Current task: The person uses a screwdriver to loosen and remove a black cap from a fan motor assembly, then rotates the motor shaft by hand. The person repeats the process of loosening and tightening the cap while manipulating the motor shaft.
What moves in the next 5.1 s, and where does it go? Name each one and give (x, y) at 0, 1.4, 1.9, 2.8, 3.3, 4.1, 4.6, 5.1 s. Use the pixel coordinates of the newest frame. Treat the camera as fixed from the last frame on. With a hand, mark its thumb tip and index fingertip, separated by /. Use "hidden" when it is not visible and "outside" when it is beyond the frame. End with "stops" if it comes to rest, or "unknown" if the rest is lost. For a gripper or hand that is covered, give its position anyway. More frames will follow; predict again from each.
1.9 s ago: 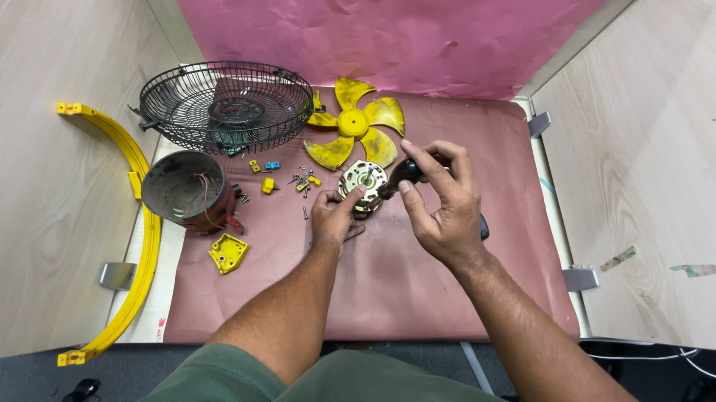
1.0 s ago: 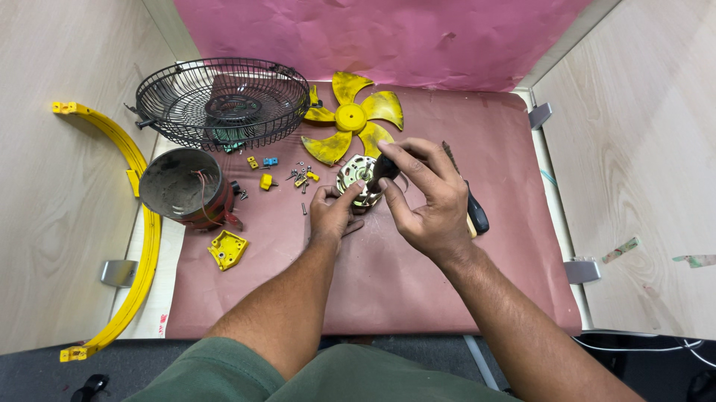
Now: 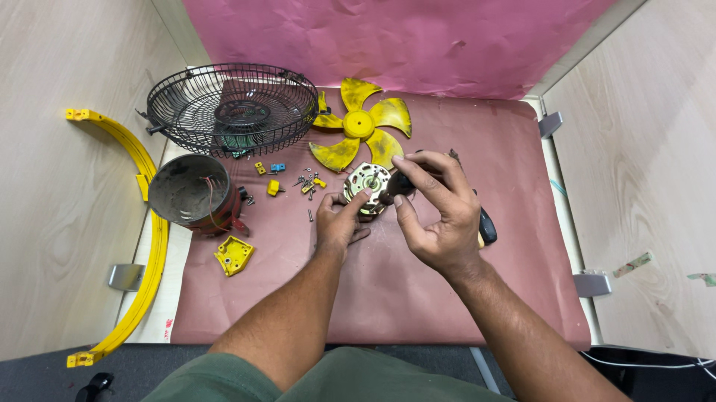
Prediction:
round metal fan motor: (367, 188) (366, 181) (369, 180) (367, 180) (374, 177) (367, 121) (363, 122) (360, 126)
black-handled screwdriver: (397, 185) (400, 165) (398, 163) (393, 166) (398, 151) (405, 96) stops
left hand: (368, 192)/(351, 200) (371, 187)/(349, 194) (374, 189)/(353, 192) (372, 187)/(353, 190) (379, 187)/(361, 187) (373, 133)/(350, 135) (371, 132)/(348, 137) (368, 133)/(346, 140)
right hand: (401, 198)/(399, 161) (399, 178)/(402, 138) (390, 172)/(394, 140) (393, 186)/(386, 142) (399, 168)/(393, 124) (409, 109)/(412, 56) (388, 105)/(410, 55) (410, 111)/(420, 63)

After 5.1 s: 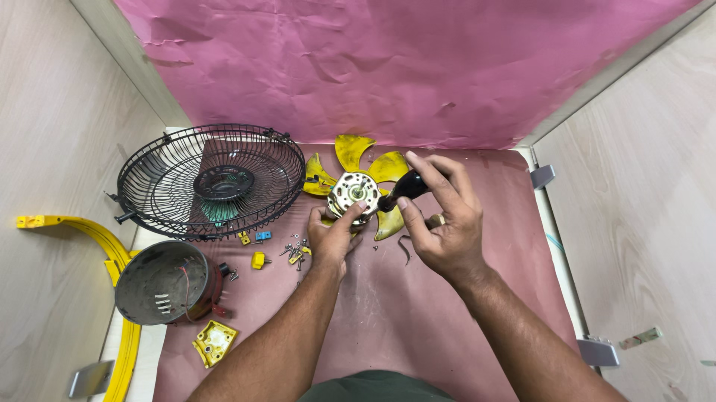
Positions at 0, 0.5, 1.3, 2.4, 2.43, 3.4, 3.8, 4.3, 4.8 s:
black-handled screwdriver: (404, 189) (393, 198) (392, 200) (396, 196) stops
right hand: (404, 201)/(413, 159) (383, 212)/(381, 177) (386, 210)/(383, 171) (390, 204)/(392, 158) (388, 206)/(390, 160) (396, 212)/(397, 171) (396, 211)/(399, 168) (391, 208)/(395, 170) (387, 215)/(394, 171)

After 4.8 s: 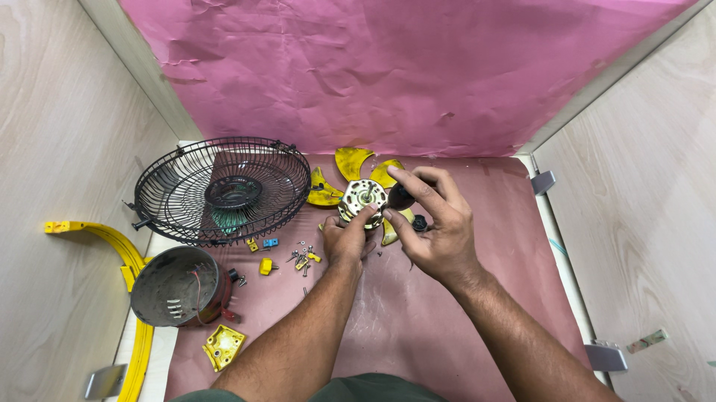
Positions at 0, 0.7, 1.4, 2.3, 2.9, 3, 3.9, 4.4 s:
right hand: (388, 213)/(393, 171) (381, 208)/(387, 161) (387, 204)/(390, 162) stops

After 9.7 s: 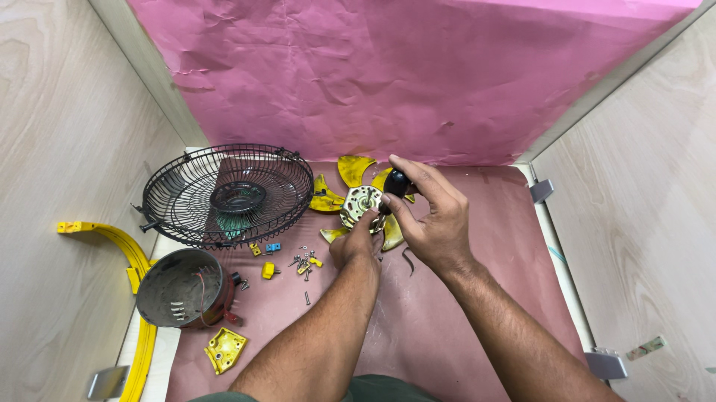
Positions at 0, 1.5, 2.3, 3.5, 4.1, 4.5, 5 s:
left hand: (374, 211)/(367, 225) (376, 213)/(366, 229) (375, 210)/(370, 226) (376, 210)/(349, 223) (375, 209)/(357, 228) (374, 209)/(365, 223) (374, 208)/(369, 221)

